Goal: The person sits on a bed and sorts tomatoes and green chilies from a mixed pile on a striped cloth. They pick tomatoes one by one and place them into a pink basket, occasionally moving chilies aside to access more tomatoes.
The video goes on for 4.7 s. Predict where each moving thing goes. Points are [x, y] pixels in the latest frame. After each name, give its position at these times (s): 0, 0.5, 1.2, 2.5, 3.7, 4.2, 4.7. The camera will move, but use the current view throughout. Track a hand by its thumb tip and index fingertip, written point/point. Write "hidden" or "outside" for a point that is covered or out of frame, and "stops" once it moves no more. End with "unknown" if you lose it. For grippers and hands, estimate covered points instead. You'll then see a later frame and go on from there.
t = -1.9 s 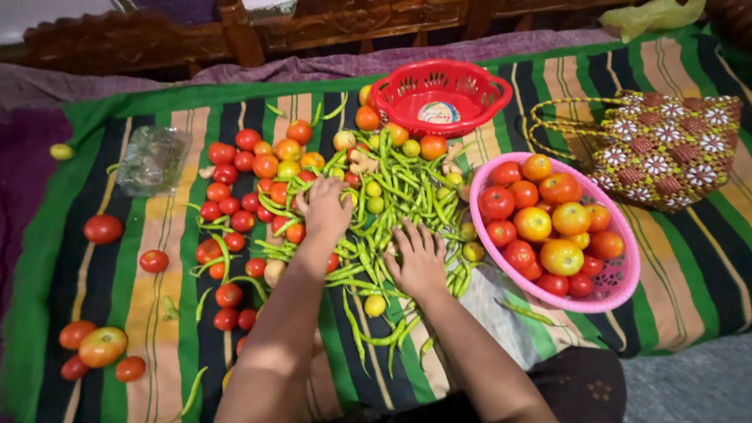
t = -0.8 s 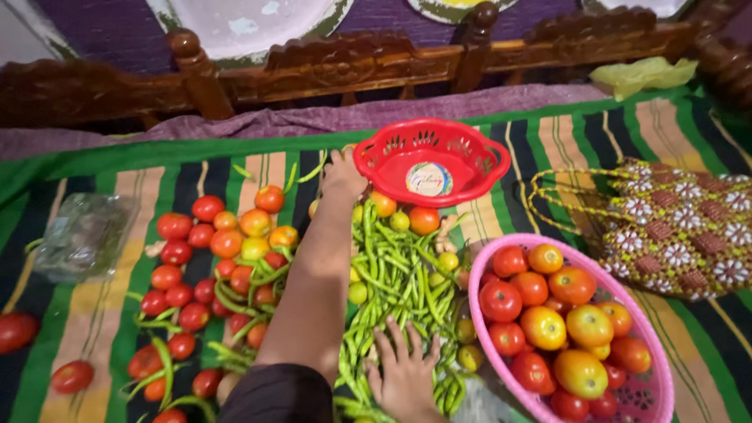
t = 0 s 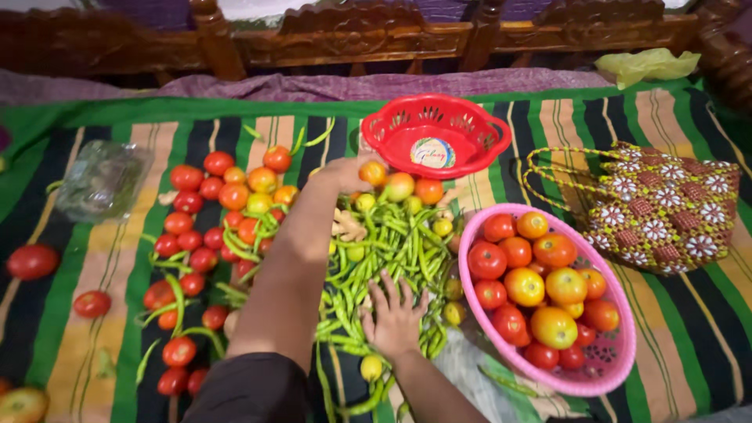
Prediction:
orange tomato: [372, 173] [354, 297] [388, 365] [634, 372] outside stops
large yellow-orange tomato: hidden [346, 293] hidden [383, 337] [396, 344] [455, 328] [578, 326]
left hand: [372, 191]/[382, 165] [371, 266]/[374, 224] [396, 316]/[385, 266] [482, 337]/[496, 328] [396, 380]/[400, 325] [459, 353]/[451, 304] [504, 354]/[511, 305]
right hand: [363, 309]/[373, 283] [372, 316]/[380, 299] [433, 327]/[446, 308] [576, 339]/[620, 313] [471, 323]/[477, 306] [457, 370]/[478, 305] [555, 345]/[595, 307]

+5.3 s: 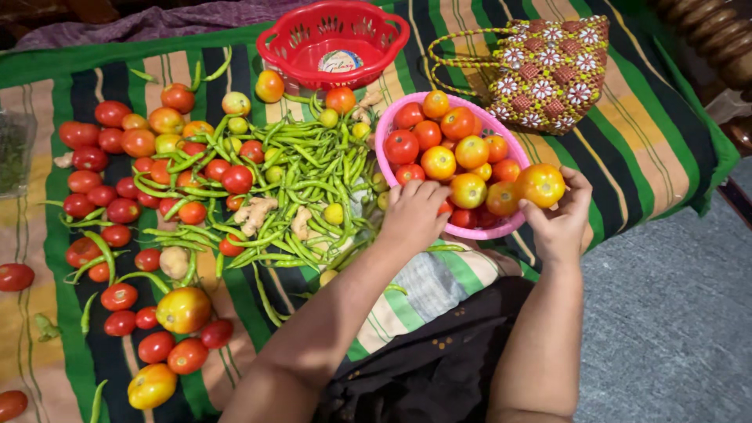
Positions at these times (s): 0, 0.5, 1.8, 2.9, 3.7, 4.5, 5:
large yellow-orange tomato: [541, 186] [522, 191] [472, 209] stops
small orange tomato: [436, 105] [436, 105] [436, 105] [436, 105] [442, 92] [430, 92] [425, 89]
yellow-green tomato: [468, 190] [473, 193] [468, 175] stops
left hand: [446, 216]/[448, 190] [465, 195]/[484, 182] [454, 195]/[474, 151] [438, 174]/[443, 157] [441, 105]/[437, 79] [412, 105]/[429, 80] [419, 107]/[422, 78]
right hand: [523, 202]/[564, 171] [508, 212]/[538, 176] [506, 190]/[518, 172] [457, 193]/[470, 163] [483, 172]/[501, 152] [490, 172]/[504, 158] [492, 168]/[506, 153]

